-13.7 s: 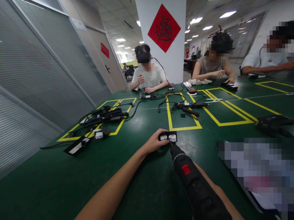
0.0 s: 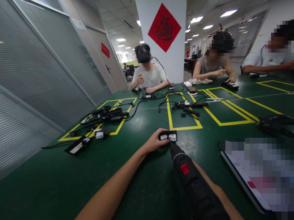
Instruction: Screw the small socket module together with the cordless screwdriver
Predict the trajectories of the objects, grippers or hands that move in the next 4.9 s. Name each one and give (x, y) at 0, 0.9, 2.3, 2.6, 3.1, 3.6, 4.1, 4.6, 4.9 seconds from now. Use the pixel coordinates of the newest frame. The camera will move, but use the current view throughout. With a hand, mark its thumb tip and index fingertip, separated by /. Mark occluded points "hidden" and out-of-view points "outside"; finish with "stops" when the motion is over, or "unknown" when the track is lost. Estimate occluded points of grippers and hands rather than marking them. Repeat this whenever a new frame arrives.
right hand: (198, 168)/(182, 166) (181, 159)/(173, 165) unknown

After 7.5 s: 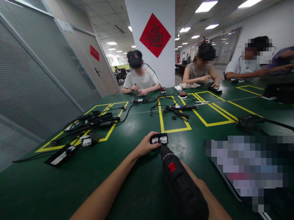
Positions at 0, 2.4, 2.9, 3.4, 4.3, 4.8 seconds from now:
black cordless screwdriver: (177, 178) (183, 179) hidden hidden (181, 178) (182, 178)
right hand: (174, 180)/(172, 168) (181, 189)/(178, 159) unknown

